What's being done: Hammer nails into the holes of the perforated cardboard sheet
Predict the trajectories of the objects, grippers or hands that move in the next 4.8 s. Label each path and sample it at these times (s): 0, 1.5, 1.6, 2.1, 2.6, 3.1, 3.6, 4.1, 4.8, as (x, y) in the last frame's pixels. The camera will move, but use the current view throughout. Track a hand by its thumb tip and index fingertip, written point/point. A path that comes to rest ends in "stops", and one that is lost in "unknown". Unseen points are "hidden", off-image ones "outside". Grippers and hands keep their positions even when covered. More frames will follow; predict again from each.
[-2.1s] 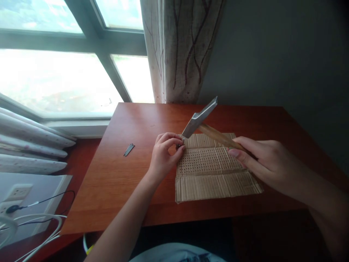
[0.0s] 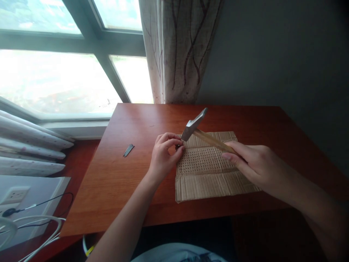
right hand: (224, 154)/(227, 161) (213, 152)/(219, 160) (213, 152)/(220, 160) (213, 152)/(219, 159) (213, 154)/(220, 159) (212, 154)/(221, 159) (213, 154)/(219, 160) (213, 154)/(218, 159) (214, 152)/(220, 160)

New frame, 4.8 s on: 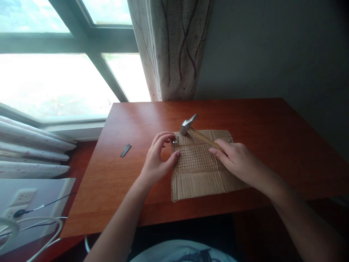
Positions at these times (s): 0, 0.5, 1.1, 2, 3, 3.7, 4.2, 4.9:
wooden-handled hammer: (201, 135) (204, 129) (202, 138) (256, 119) (194, 140) (244, 129) (239, 128) (244, 126)
left hand: (178, 151)/(176, 139) (177, 152)/(177, 140) (177, 153)/(176, 140) (178, 152)/(176, 140) (178, 153)/(172, 138) (174, 148)/(168, 146) (177, 151)/(169, 160) (175, 150)/(166, 161)
right hand: (211, 149)/(218, 157) (216, 141)/(230, 153) (214, 147)/(230, 159) (250, 130)/(250, 138) (208, 148)/(221, 156) (237, 140)/(241, 144) (231, 141)/(237, 148) (233, 140)/(240, 146)

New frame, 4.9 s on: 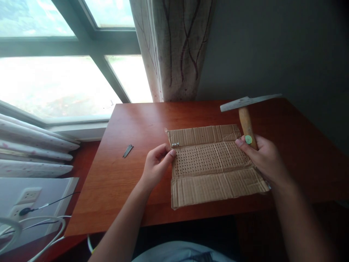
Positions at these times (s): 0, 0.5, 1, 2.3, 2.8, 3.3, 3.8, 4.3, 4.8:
wooden-handled hammer: (247, 127) (244, 126) (235, 130) (292, 121) (285, 123) (289, 125) (287, 124) stops
steel nail: hidden hidden hidden hidden (136, 148) (149, 143) (149, 142) (155, 137) (175, 141)
small bunch of steel nails: (128, 151) (128, 151) (128, 151) (129, 149) (136, 149) (148, 145) (148, 145) hidden hidden
left hand: (177, 151)/(168, 162) (174, 150)/(166, 162) (174, 151)/(168, 160) (130, 149)/(127, 149) (137, 149)/(136, 151) (148, 145)/(146, 149) (148, 146)/(146, 148) (161, 141)/(155, 137) (174, 145)/(175, 142)
right hand: (236, 141)/(242, 147) (234, 141)/(240, 147) (227, 143)/(233, 148) (266, 132)/(262, 145) (262, 135)/(257, 146) (263, 136)/(258, 149) (262, 136)/(257, 147) stops

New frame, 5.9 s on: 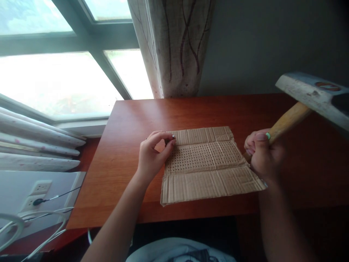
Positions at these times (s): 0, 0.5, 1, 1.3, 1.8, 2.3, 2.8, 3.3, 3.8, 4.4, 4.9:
wooden-handled hammer: (289, 120) (252, 121) (201, 130) (203, 132) (203, 131) (199, 130) (201, 129) (197, 136) (200, 137) (204, 143) (204, 143)
left hand: (173, 142)/(173, 141) (173, 142)/(173, 142) (174, 142)/(175, 143) (175, 144)/(178, 142) (174, 143)/(175, 142) (174, 143)/(175, 142) (173, 143)/(174, 143) (174, 143)/(175, 142) (172, 145)/(174, 139) (170, 144)/(173, 136) (171, 145)/(172, 133)
right hand: (260, 133)/(256, 145) (245, 138)/(245, 140) (214, 150)/(225, 151) (216, 149)/(221, 152) (216, 148)/(220, 152) (214, 146)/(215, 147) (213, 147)/(215, 148) (212, 149)/(213, 152) (214, 151)/(215, 153) (217, 156)/(218, 159) (216, 157)/(219, 161)

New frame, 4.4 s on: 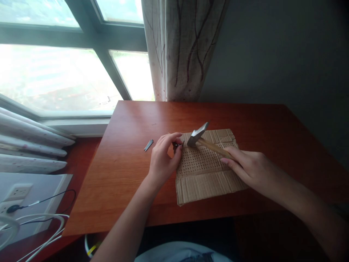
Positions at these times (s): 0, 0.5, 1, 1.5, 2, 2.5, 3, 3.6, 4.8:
wooden-handled hammer: (210, 146) (211, 146) (213, 143) (207, 141) (205, 142) (234, 131) (268, 137) (316, 146) (315, 149)
left hand: (179, 146)/(182, 139) (179, 147)/(182, 135) (184, 154)/(182, 138) (183, 154)/(181, 137) (183, 155)/(181, 137) (184, 155)/(182, 137) (173, 144)/(168, 128) (150, 146)/(148, 147) (151, 146)/(151, 148)
right hand: (224, 159)/(224, 162) (223, 159)/(225, 163) (225, 157)/(226, 161) (220, 154)/(223, 160) (218, 155)/(222, 161) (232, 151)/(234, 154) unknown

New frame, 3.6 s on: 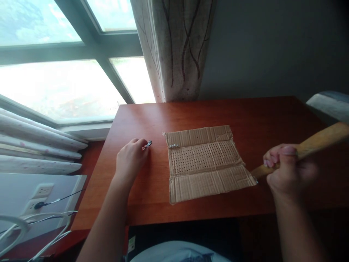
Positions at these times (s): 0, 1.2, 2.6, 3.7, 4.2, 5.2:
steel nail: (148, 145) (152, 143) (176, 141) stops
left hand: (148, 147)/(147, 148) (149, 146)/(150, 149) (177, 143)/(177, 143) stops

